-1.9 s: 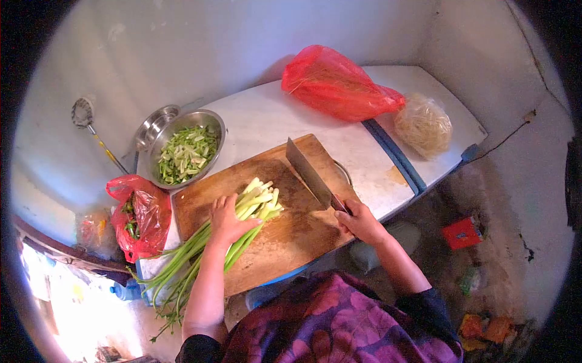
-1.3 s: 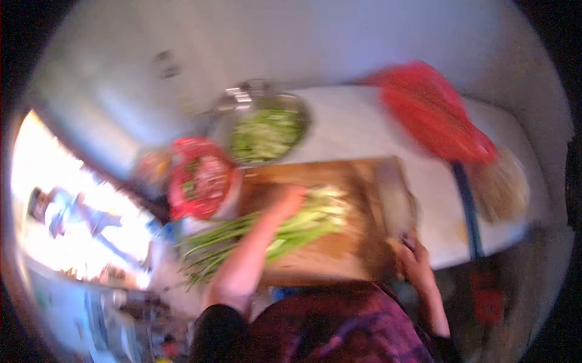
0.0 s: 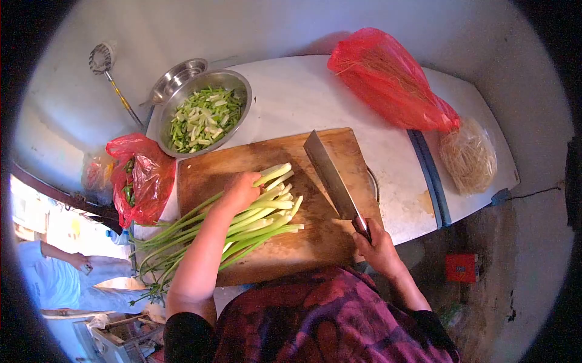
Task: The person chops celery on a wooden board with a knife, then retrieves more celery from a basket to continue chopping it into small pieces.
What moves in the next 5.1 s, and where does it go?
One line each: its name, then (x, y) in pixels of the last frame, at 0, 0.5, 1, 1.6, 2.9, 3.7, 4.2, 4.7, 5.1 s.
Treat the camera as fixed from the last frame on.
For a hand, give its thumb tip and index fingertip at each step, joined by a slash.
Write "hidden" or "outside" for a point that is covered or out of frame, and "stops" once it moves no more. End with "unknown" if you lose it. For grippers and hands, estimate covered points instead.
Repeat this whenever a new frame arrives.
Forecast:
steel cleaver with dark handle: (333, 180) (335, 178) (323, 200) (331, 183) (331, 181) (294, 220) (330, 212) (332, 214) (358, 213)
bunch of celery stalks: (229, 227) (229, 227) (229, 227) (229, 227) (224, 233) (215, 236) (222, 226) (235, 223) (245, 217)
pair of pale celery stalks: (244, 187) (242, 185) (219, 156) (207, 71) hidden hidden hidden hidden hidden
left hand: (261, 188)/(260, 184) (261, 184)/(255, 179) (240, 149)/(243, 149) (225, 68)/(221, 64) (264, 250)/(250, 187) (266, 244)/(244, 190) (280, 215)/(255, 188) stops
right hand: (356, 235)/(359, 227) (357, 233)/(361, 225) (348, 242)/(353, 228) (354, 234)/(358, 225) (350, 232)/(357, 226) (314, 264)/(322, 253) (344, 261)/(350, 255) (341, 253)/(346, 239) (353, 258)/(357, 248)

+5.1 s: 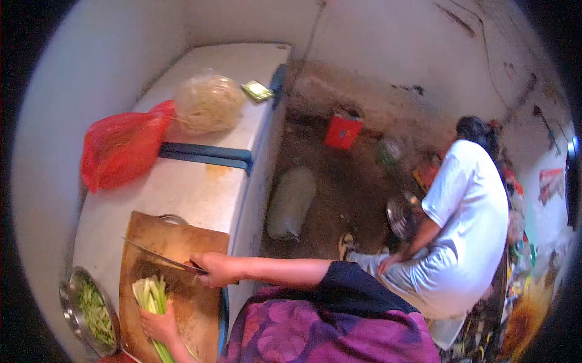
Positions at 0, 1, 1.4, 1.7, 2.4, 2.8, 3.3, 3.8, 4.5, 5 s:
steel cleaver with dark handle: (162, 258) (176, 238) (176, 237) (175, 237) (169, 241) (170, 239) (169, 240) (155, 255) (156, 298) (157, 292)
bunch of celery stalks: (160, 330) (149, 305) (160, 285) (154, 291) (159, 336) (161, 335) (159, 336) (162, 338) (165, 336) (161, 331)
left hand: (167, 304)/(140, 309) (161, 304)/(137, 298) (173, 288)/(163, 272) (165, 295)/(151, 280) (169, 312)/(138, 314) (169, 313)/(139, 315) (169, 306)/(138, 308) (172, 300)/(144, 303) (178, 297)/(145, 296) (178, 297)/(144, 294)
right hand: (200, 278)/(195, 269) (200, 265)/(195, 259) (199, 265)/(194, 259) (199, 265)/(195, 259) (194, 257)/(200, 264) (194, 256)/(199, 261) (197, 253)/(197, 256) (192, 271)/(191, 265) (202, 298)/(192, 291) (199, 292)/(194, 286)

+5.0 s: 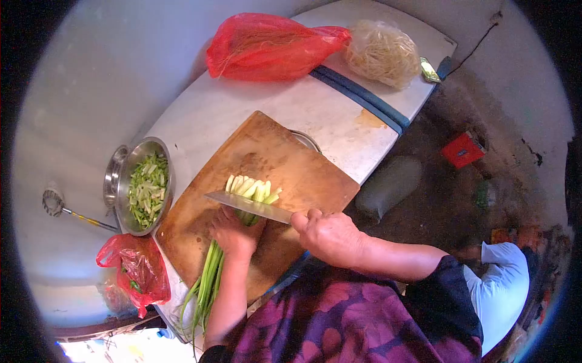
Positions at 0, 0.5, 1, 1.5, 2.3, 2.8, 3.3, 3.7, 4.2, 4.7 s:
steel cleaver with dark handle: (255, 208) (243, 201) (254, 199) (263, 208) (258, 204) (236, 193) (232, 188) (234, 188) (228, 183) (227, 190)
bunch of celery stalks: (221, 245) (220, 247) (222, 243) (211, 224) (224, 243) (219, 251) (221, 248) (221, 248) (216, 257) (213, 263)
left hand: (264, 220)/(226, 199) (260, 216)/(227, 206) (258, 218)/(222, 204) (221, 207)/(208, 194) (263, 220)/(228, 209) (261, 218)/(224, 207) (261, 215)/(225, 205) (261, 215)/(227, 206) (256, 219)/(224, 205) (252, 241)/(204, 222)
right hand: (307, 231)/(306, 222) (300, 217)/(297, 210) (292, 213)/(285, 199) (294, 222)/(294, 218) (292, 215)/(294, 208) (281, 201)/(282, 196) (269, 191)/(276, 187) (270, 193)/(275, 187) (261, 188)/(269, 185) (281, 205)/(281, 193)

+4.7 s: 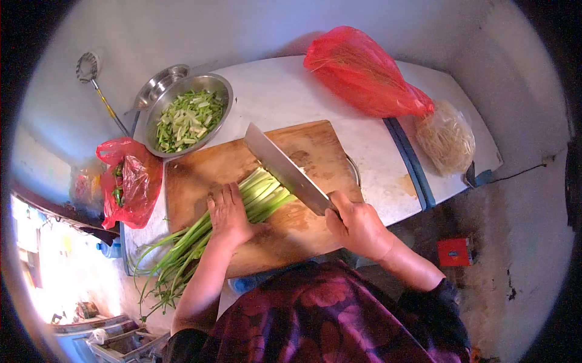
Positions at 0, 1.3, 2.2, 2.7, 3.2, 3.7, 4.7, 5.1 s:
steel cleaver with dark handle: (289, 172) (262, 182) (290, 167) (279, 197) (270, 191) (253, 180) (280, 174) (265, 194)
bunch of celery stalks: (216, 224) (215, 230) (212, 230) (212, 232) (213, 231) (211, 234) (210, 228) (207, 237)
left hand: (264, 226)/(232, 183) (262, 218)/(242, 193) (272, 207)/(248, 181) (259, 221)/(231, 189) (259, 218)/(235, 192) (259, 216)/(236, 193) (263, 215)/(230, 177) (255, 228)/(221, 196)
right hand: (328, 214)/(334, 204) (295, 207)/(300, 200) (323, 193)/(328, 187) (319, 228)/(321, 214) (307, 218)/(310, 210) (285, 198)/(290, 190) (311, 202)/(319, 195) (306, 220)/(310, 209)

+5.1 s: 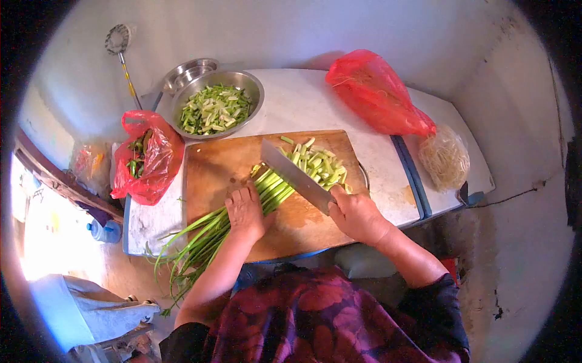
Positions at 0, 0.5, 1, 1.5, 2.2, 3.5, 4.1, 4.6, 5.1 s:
steel cleaver with dark handle: (298, 179) (284, 178) (277, 172) (287, 165) (289, 168) (251, 169) (274, 168) (252, 190) (245, 196)
bunch of celery stalks: (226, 219) (226, 222) (227, 224) (220, 219) (217, 218) (216, 222) (216, 218) (202, 230) (205, 225)
left hand: (274, 216)/(247, 181) (270, 210)/(251, 184) (270, 209)/(252, 185) (263, 206)/(249, 180) (256, 224)/(225, 189) (251, 217)/(234, 196) (255, 219)/(228, 182) (237, 222)/(218, 198) (237, 221)/(218, 196)
right hand: (333, 204)/(336, 196) (321, 198)/(322, 192) (306, 189)/(313, 184) (313, 186)/(318, 184) (323, 195)/(328, 189) (278, 195)/(284, 185) (306, 192)/(311, 185) (290, 213)/(294, 205) (285, 216)/(283, 207)

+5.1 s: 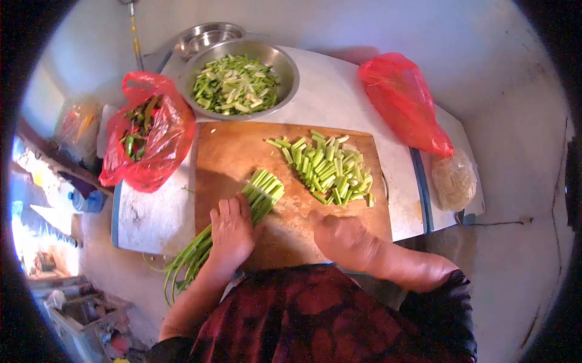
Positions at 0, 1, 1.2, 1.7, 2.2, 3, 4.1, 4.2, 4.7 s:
steel cleaver with dark handle: (278, 201) (251, 179) (299, 175) (312, 193) (283, 198) (289, 176) (255, 173) (255, 174) (271, 196)
left hand: (258, 225)/(239, 195) (256, 225)/(240, 196) (260, 221)/(248, 190) (261, 233)/(243, 189) (258, 223)/(246, 195) (260, 213)/(252, 183) (247, 216)/(237, 200) (245, 217)/(237, 200) (258, 215)/(245, 194)
right hand: (324, 230)/(322, 221) (286, 209)/(288, 199) (325, 207)/(330, 202) (345, 232)/(351, 222) (323, 231)/(325, 220) (318, 209)/(324, 201) (285, 207)/(293, 200) (284, 205)/(293, 200) (310, 230)/(312, 221)

